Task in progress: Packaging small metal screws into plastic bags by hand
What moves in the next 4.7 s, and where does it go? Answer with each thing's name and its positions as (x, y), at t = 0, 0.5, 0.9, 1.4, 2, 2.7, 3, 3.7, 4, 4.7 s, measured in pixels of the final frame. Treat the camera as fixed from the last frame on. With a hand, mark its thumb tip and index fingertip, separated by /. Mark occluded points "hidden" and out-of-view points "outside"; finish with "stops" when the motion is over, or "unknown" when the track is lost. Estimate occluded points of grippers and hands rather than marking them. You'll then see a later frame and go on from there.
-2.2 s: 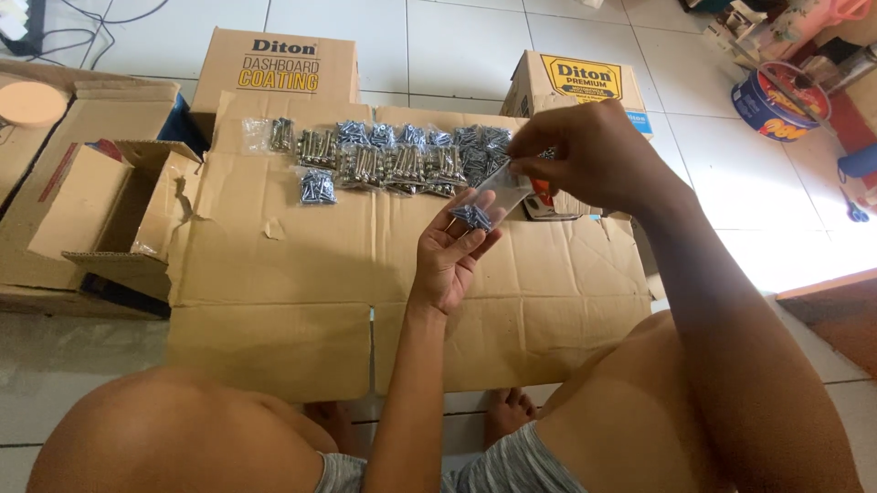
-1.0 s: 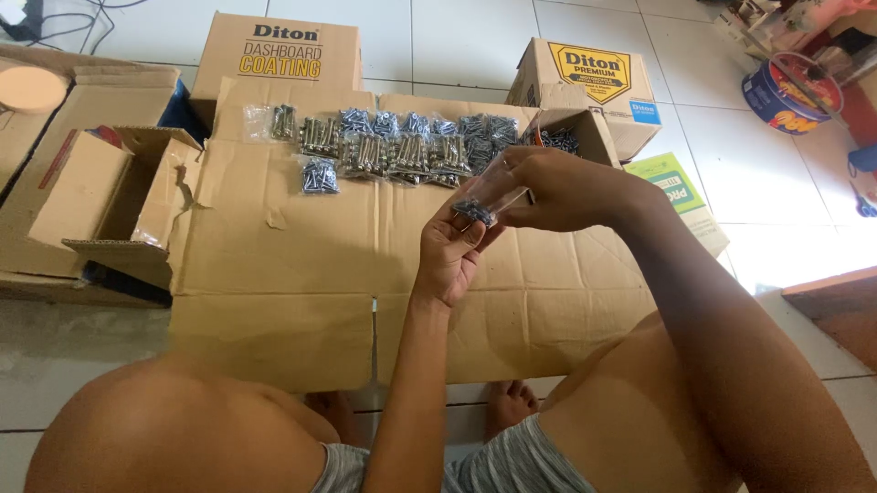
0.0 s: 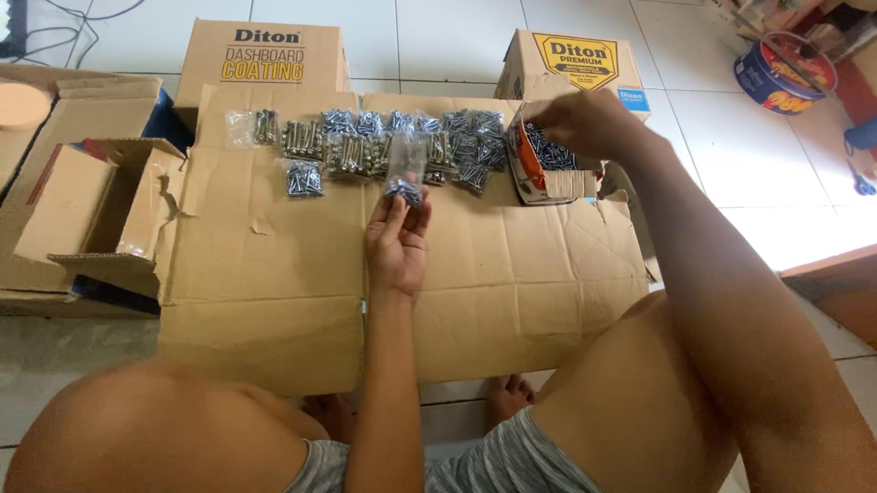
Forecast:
clear plastic bag of blue-silver screws: (404, 175) (419, 180) (448, 189) (450, 185) (476, 189) (499, 190) (489, 190) (414, 178) (380, 174) (394, 173)
left hand: (401, 201)/(399, 181) (411, 199)/(407, 179) (437, 208)/(431, 186) (436, 206)/(433, 184) (464, 202)/(461, 174) (482, 203)/(482, 173) (473, 204)/(472, 174) (400, 197)/(396, 170) (375, 194)/(370, 172) (383, 193)/(374, 165)
right hand: (542, 135)/(539, 131) (545, 165)/(552, 152) (544, 145)/(548, 137) (513, 128)/(514, 129) (515, 166)/(496, 167) (522, 212)/(501, 194) (501, 214)/(479, 201) (561, 152)/(558, 143) (536, 151)/(528, 134) (538, 135)/(540, 132)

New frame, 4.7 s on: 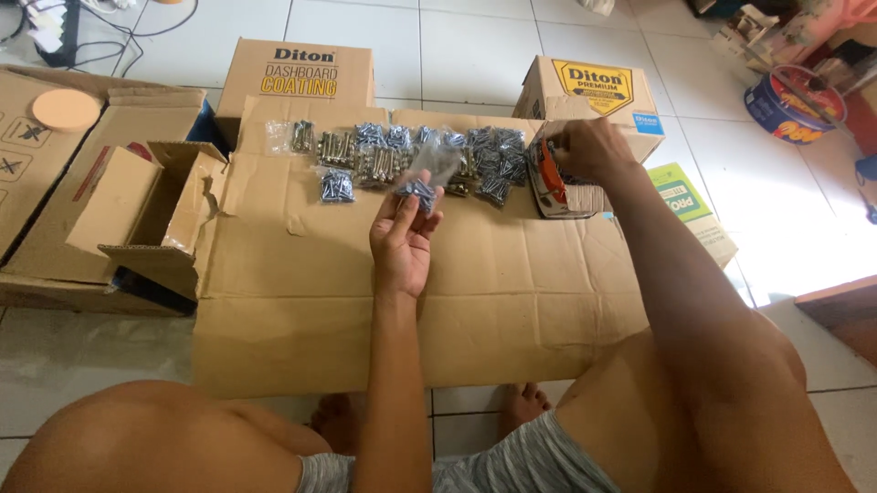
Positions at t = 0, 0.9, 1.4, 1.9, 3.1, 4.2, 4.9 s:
clear plastic bag of blue-silver screws: (425, 181) (494, 202) (484, 204) (491, 204) (470, 198) (473, 199) (478, 202)
left hand: (414, 199)/(406, 173) (479, 216)/(475, 184) (471, 215)/(467, 186) (475, 216)/(475, 187) (457, 213)/(457, 195) (460, 211)/(459, 194) (466, 220)/(464, 198)
right hand: (558, 153)/(560, 151) (524, 209)/(515, 199) (505, 206)/(490, 205) (500, 216)/(486, 215) (575, 167)/(566, 156) (562, 159)/(554, 156) (550, 129)/(554, 126)

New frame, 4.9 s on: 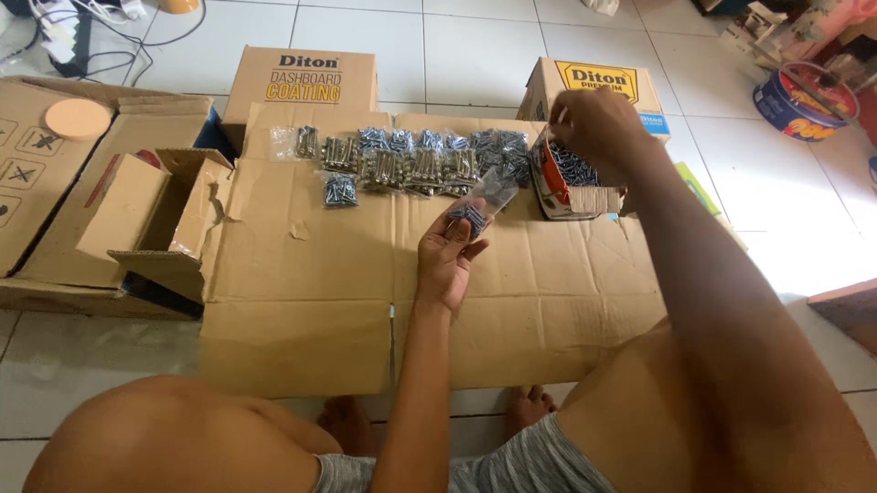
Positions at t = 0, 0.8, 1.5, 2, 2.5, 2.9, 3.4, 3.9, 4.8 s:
right hand: (551, 132)/(555, 129) (532, 207)/(519, 192) (525, 228)/(499, 207) (509, 235)/(482, 229) (490, 220)/(488, 224) (507, 212)/(509, 197) (480, 218)/(479, 225) (494, 219)/(500, 217) (568, 177)/(570, 166)

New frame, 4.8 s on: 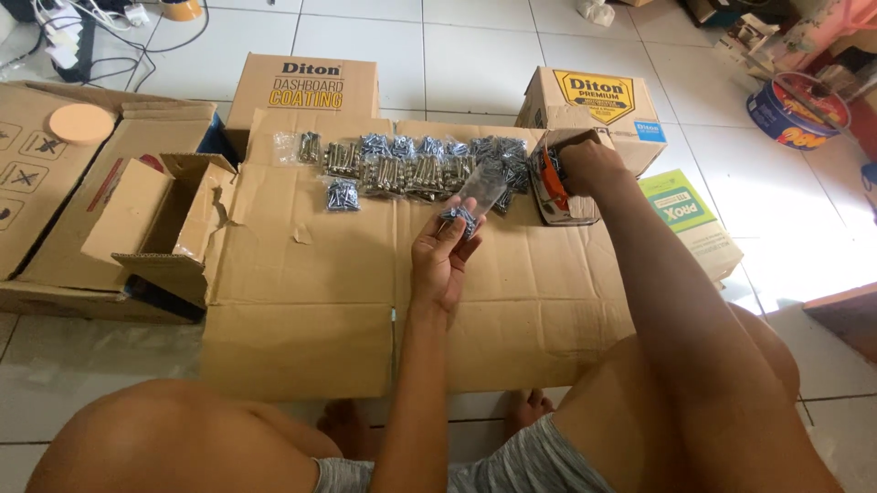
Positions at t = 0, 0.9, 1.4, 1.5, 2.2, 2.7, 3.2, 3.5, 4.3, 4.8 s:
clear plastic bag of blue-silver screws: (469, 205) (487, 210) (498, 220) (497, 219) (495, 215) (495, 217) (495, 217) (498, 217) (491, 213) (489, 212)
left hand: (458, 222)/(452, 198) (466, 227)/(471, 204) (483, 231)/(485, 205) (482, 230)/(483, 203) (482, 226)/(483, 200) (485, 226)/(486, 201) (480, 222)/(484, 202) (479, 222)/(486, 202) (487, 226)/(477, 201) (485, 224)/(475, 198)
right hand: (566, 183)/(569, 172) (545, 163)/(536, 162) (525, 207)/(521, 194) (520, 207)/(519, 195) (518, 227)/(494, 221) (501, 231)/(477, 223) (513, 226)/(489, 225) (506, 227)/(489, 229) (497, 219)/(487, 210) (494, 213)/(485, 211)

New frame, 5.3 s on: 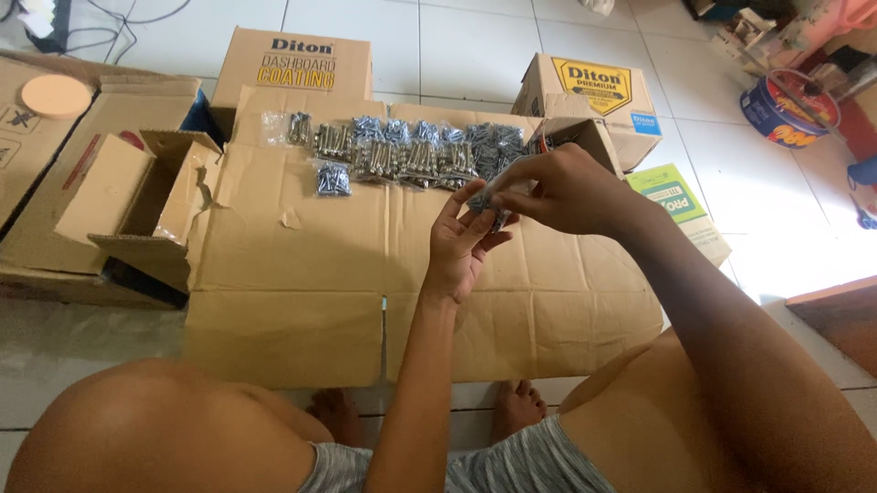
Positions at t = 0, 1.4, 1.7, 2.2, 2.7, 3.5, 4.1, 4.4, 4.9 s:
clear plastic bag of blue-silver screws: (489, 201) (453, 180) (460, 182) (453, 186) (454, 194) (480, 197) (433, 187) (435, 185) (444, 186)
left hand: (488, 213)/(477, 183) (446, 200)/(431, 175) (454, 206)/(436, 176) (442, 201)/(431, 179) (447, 207)/(438, 189) (474, 213)/(462, 190) (431, 200)/(423, 181) (431, 200)/(423, 182) (441, 200)/(432, 180)
right hand: (496, 201)/(491, 194) (564, 169)/(568, 162) (570, 162)/(573, 160) (567, 165)/(576, 163) (576, 165)/(582, 166) (513, 165)/(506, 161) (519, 331)/(508, 324) (537, 324)/(530, 316) (526, 323)/(528, 315)

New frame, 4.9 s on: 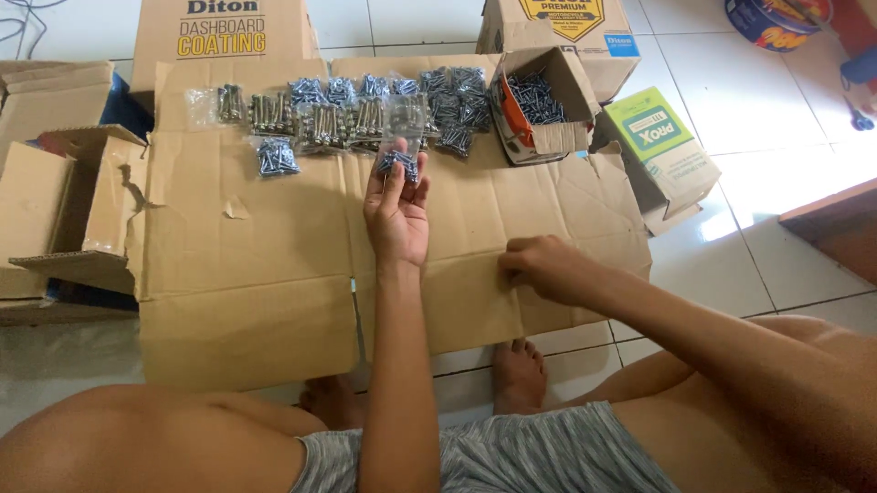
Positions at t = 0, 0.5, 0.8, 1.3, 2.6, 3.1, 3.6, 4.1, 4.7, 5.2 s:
clear plastic bag of blue-silver screws: (400, 151) (445, 154) (448, 159) (450, 166) (443, 172) (444, 172) (450, 171) (440, 153) (374, 140) (422, 146)
left hand: (399, 166)/(387, 145) (441, 176)/(423, 146) (445, 179)/(431, 151) (458, 182)/(442, 153) (448, 177)/(438, 155) (450, 176)/(440, 153) (448, 174)/(441, 150) (422, 175)/(422, 152) (365, 164)/(364, 144) (408, 171)/(396, 143)
right hand: (508, 286)/(509, 277) (504, 229)/(509, 222) (507, 163)/(511, 157) (462, 168)/(455, 156) (445, 162)/(442, 151) (448, 164)/(444, 155) (444, 143)/(443, 143) (481, 92)/(480, 103) (551, 116)/(538, 98) (541, 101)/(545, 99)

